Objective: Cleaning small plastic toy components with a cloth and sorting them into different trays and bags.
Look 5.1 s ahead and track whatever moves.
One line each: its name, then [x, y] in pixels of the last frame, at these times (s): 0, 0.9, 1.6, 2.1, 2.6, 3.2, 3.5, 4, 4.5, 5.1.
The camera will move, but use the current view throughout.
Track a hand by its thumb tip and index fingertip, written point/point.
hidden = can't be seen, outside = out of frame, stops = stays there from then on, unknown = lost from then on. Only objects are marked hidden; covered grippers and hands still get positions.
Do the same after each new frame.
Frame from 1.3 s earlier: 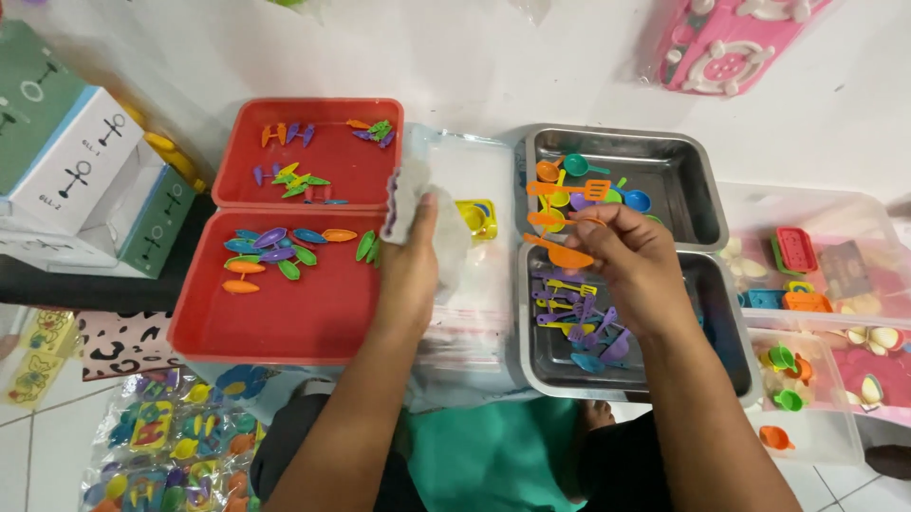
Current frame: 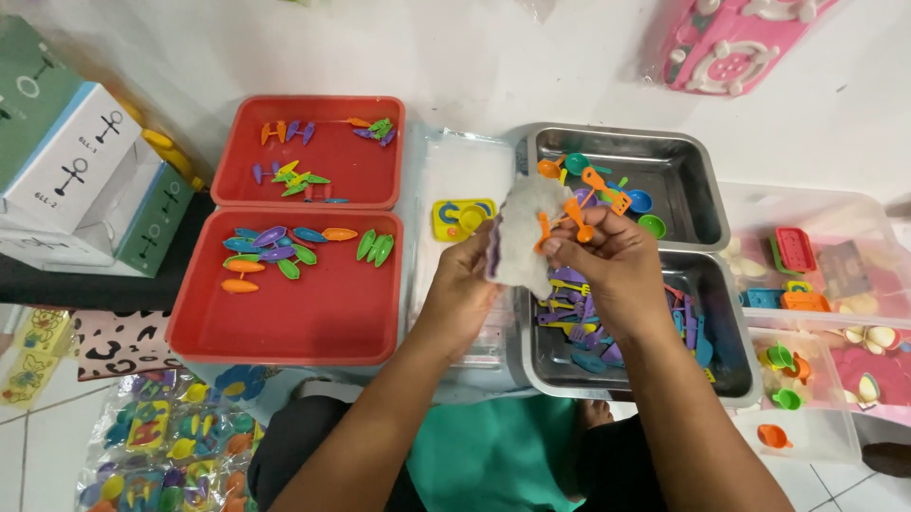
grey cleaning cloth: [524, 235] [524, 264] [425, 210] [517, 248] [530, 259] [550, 229] [533, 252] [362, 178] [346, 178] [412, 201]
bunch of orange toy utensils: [576, 209] [564, 225] [461, 302] [461, 302] [461, 302] [461, 302] [461, 302] [461, 302] [442, 272] [488, 255]
left hand: [511, 254]/[522, 227] [523, 256]/[519, 240] [419, 193]/[426, 204] [517, 257]/[498, 244] [510, 237]/[499, 277] [512, 250]/[506, 233] [523, 278]/[515, 258] [362, 162]/[354, 159] [354, 162]/[351, 162] [420, 183]/[409, 176]
right hand: [548, 246]/[563, 223] [529, 280]/[548, 204] [516, 284]/[514, 243] [550, 258]/[549, 236] [561, 254]/[574, 250] [574, 242]/[576, 220] [559, 255]/[563, 227] [489, 291]/[482, 281] [473, 265]/[472, 253] [635, 206]/[631, 191]

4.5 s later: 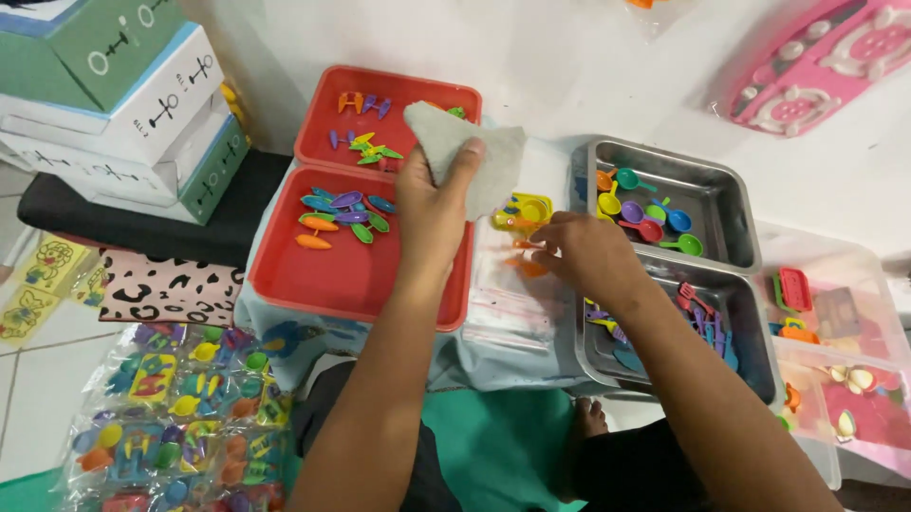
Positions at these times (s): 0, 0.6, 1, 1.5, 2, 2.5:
grey cleaning cloth: [467, 156] [512, 190] [522, 195] [532, 198] [544, 185] [621, 203]
bunch of orange toy utensils: [528, 259] [553, 254] [553, 254] [553, 254] [553, 254] hidden
yellow toy scoop: [609, 202] [609, 202] [609, 202] [609, 202] [651, 182] [637, 228]
left hand: [483, 143]/[472, 143] [528, 174]/[509, 167] [541, 181]/[520, 176] [550, 185]/[534, 178] [538, 180]/[540, 207] [596, 243]/[602, 262]
right hand: [538, 262]/[536, 251] [686, 234]/[683, 220] [664, 234]/[657, 226] [645, 210]/[635, 203] [655, 199]/[664, 184] [645, 245]/[635, 240]

